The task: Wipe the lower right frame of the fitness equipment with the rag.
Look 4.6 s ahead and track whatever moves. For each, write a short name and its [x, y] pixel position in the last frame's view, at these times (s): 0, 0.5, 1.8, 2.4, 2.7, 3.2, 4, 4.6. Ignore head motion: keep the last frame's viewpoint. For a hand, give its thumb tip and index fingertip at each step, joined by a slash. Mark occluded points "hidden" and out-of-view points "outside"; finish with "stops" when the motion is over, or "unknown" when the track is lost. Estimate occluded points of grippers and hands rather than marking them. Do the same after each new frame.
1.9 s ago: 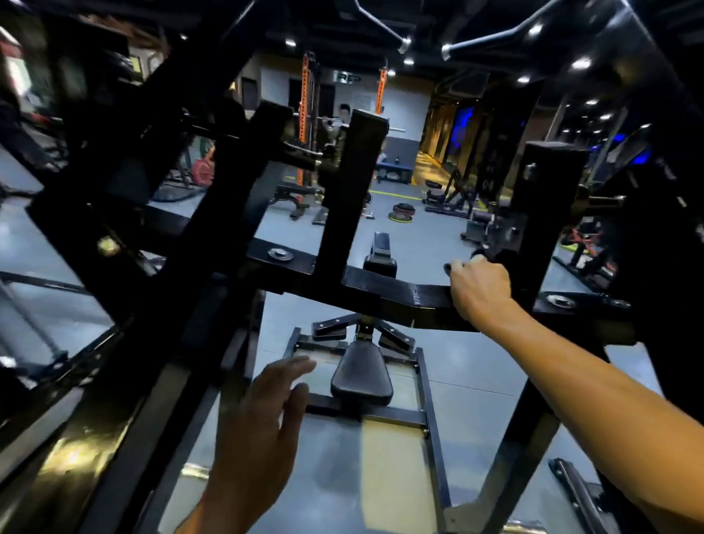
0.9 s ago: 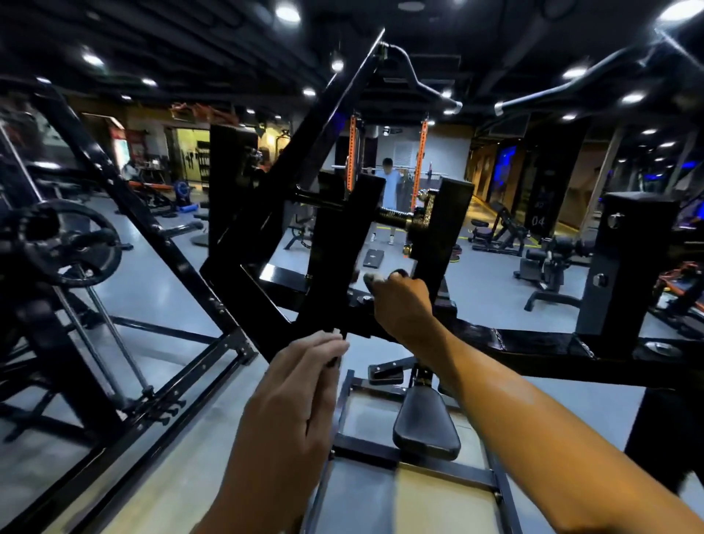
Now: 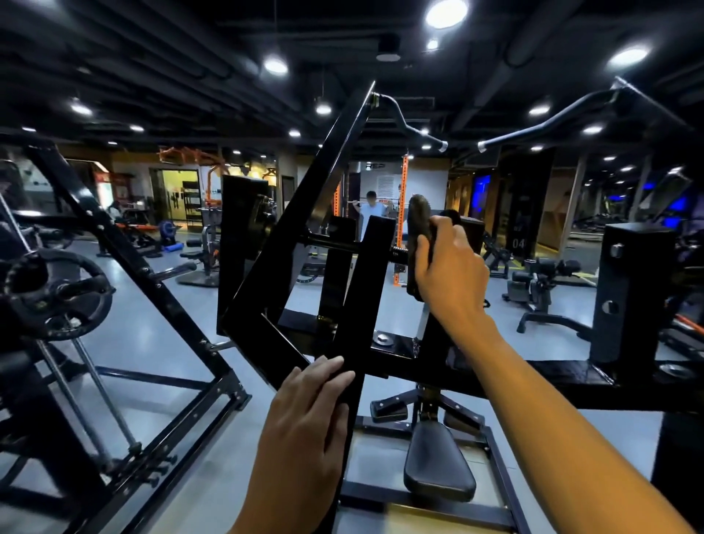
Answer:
dark gray rag: [419, 240] [397, 240] [398, 266] [406, 251] [373, 206] [277, 191] [249, 265] [206, 343]
left hand: [342, 406]/[355, 376] [346, 388]/[357, 369] [341, 397]/[355, 370] [338, 387]/[357, 370] [338, 388]/[359, 367] [345, 401]/[359, 373] [336, 389]/[349, 359] [241, 475]/[266, 458]
right hand: [423, 236]/[435, 225] [394, 242]/[409, 226] [396, 260]/[402, 246] [406, 238]/[407, 236] [380, 208]/[382, 201] [294, 198]/[279, 187] [254, 257]/[240, 250] [233, 345]/[210, 338]

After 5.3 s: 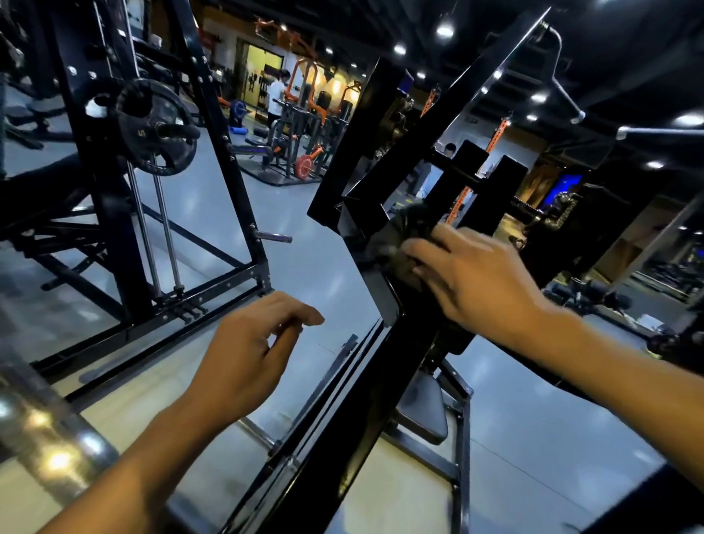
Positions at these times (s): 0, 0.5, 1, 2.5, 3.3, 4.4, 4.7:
dark gray rag: [398, 248] [361, 337] [270, 514] [201, 485] outside outside outside
left hand: [295, 322]/[322, 322] [259, 351]/[285, 342] [182, 481]/[220, 470] outside outside outside outside
right hand: [421, 261]/[407, 241] [407, 356]/[382, 341] outside/[276, 529] [217, 485]/[216, 490] outside outside outside

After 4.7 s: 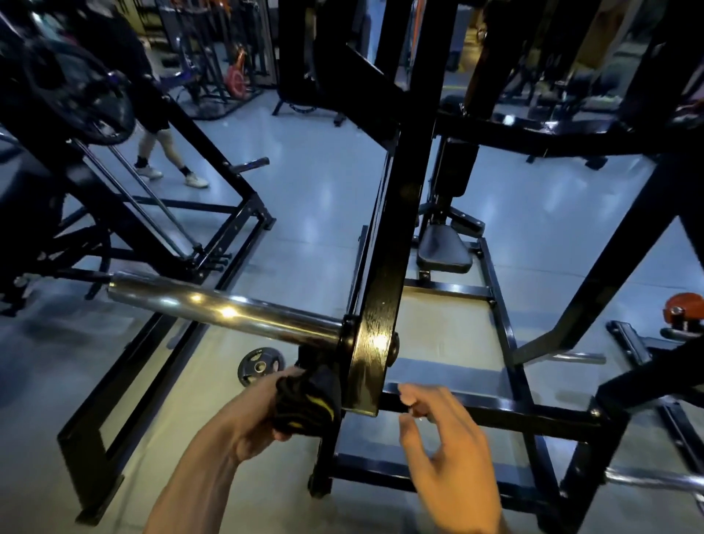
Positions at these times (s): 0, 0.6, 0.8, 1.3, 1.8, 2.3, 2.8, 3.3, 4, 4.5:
dark gray rag: [308, 399] [358, 382] [428, 403] [401, 418] [432, 407] [672, 431] outside outside outside outside
left hand: [305, 374]/[319, 386] [380, 402]/[369, 364] [426, 417]/[433, 392] [350, 368]/[377, 362] [391, 360]/[421, 357] [668, 400]/[654, 368] unknown
right hand: [400, 413]/[396, 387] [362, 407]/[382, 368] [411, 403]/[423, 366] [401, 380]/[399, 372] [431, 382]/[430, 366] [702, 416]/[674, 395] outside outside outside outside

